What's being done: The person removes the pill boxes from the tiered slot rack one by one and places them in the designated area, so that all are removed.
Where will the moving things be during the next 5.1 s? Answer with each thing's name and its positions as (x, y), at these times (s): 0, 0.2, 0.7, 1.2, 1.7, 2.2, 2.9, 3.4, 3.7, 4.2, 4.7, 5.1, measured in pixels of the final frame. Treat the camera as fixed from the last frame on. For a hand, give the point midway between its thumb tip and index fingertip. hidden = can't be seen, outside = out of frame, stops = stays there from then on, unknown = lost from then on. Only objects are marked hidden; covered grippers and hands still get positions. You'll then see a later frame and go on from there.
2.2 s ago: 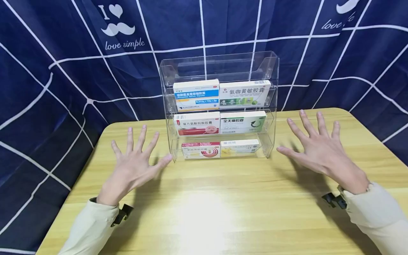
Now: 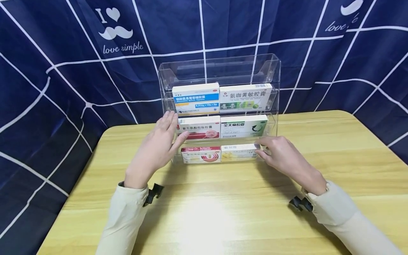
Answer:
yellow and white pill box: (240, 152) (240, 152) (240, 152) (242, 150) (245, 143) (247, 146) (245, 168) (246, 171) (246, 174) (244, 171) stops
right hand: (262, 149) (262, 149) (260, 150) (263, 146) (268, 140) (271, 140) (265, 158) (264, 162) (258, 169) (254, 172) (252, 175) (250, 176)

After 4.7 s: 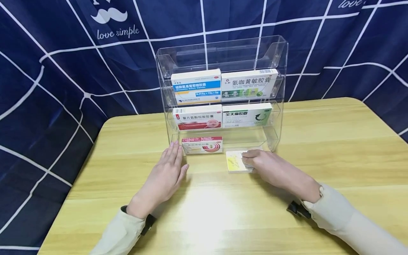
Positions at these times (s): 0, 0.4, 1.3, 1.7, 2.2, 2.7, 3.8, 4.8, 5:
right hand: (255, 166) (253, 167) (242, 154) (228, 143) (226, 142) (226, 142) (228, 137) (233, 136) (234, 137)

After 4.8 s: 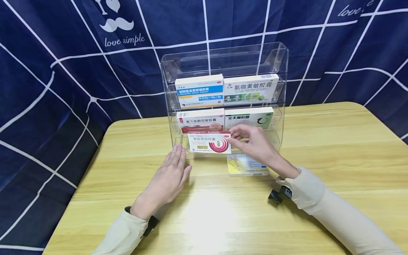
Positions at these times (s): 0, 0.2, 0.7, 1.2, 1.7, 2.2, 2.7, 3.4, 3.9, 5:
white pill box with pink rings: (210, 142) (210, 144) (211, 155) (212, 167) (209, 169) (208, 168) (207, 171) (208, 170) (207, 169) (209, 166)
right hand: (235, 138) (236, 140) (236, 150) (236, 161) (232, 161) (231, 159) (226, 168) (212, 182) (218, 180) (233, 158)

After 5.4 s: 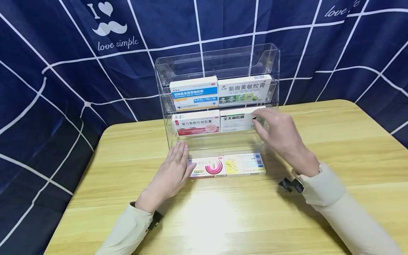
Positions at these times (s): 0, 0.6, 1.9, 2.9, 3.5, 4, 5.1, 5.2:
white and green pill box with circular arrow: (243, 119) (243, 119) (243, 117) (246, 114) (248, 107) (250, 103) (250, 107) (251, 107)
right hand: (260, 118) (267, 111) (271, 109) (276, 105) (278, 103) stops

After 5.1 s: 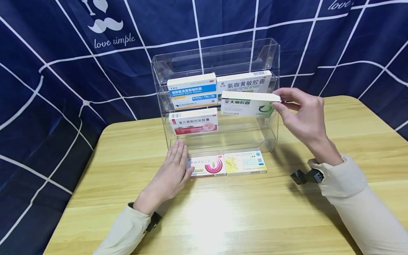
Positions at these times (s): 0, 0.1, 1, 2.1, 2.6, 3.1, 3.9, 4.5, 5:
white and green pill box with circular arrow: (250, 105) (250, 105) (253, 111) (253, 175) (255, 186) stops
right hand: (281, 98) (280, 99) (286, 105) (279, 162) (278, 174) (276, 174) (276, 175) (276, 174) (277, 165)

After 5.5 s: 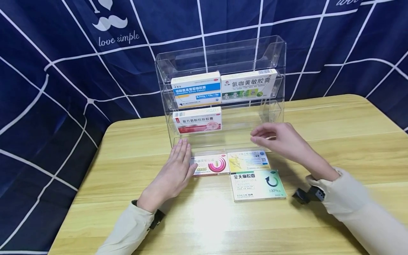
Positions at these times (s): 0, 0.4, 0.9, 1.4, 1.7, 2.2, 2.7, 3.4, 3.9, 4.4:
white pill box with red band: (198, 120) (198, 120) (198, 120) (197, 120) (197, 119) (197, 118) (198, 116) (201, 114) (209, 113) (213, 119)
right hand: (259, 138) (238, 122) (227, 116) (224, 112) (224, 113) (225, 112) (227, 110) (231, 108) (240, 109) (244, 114)

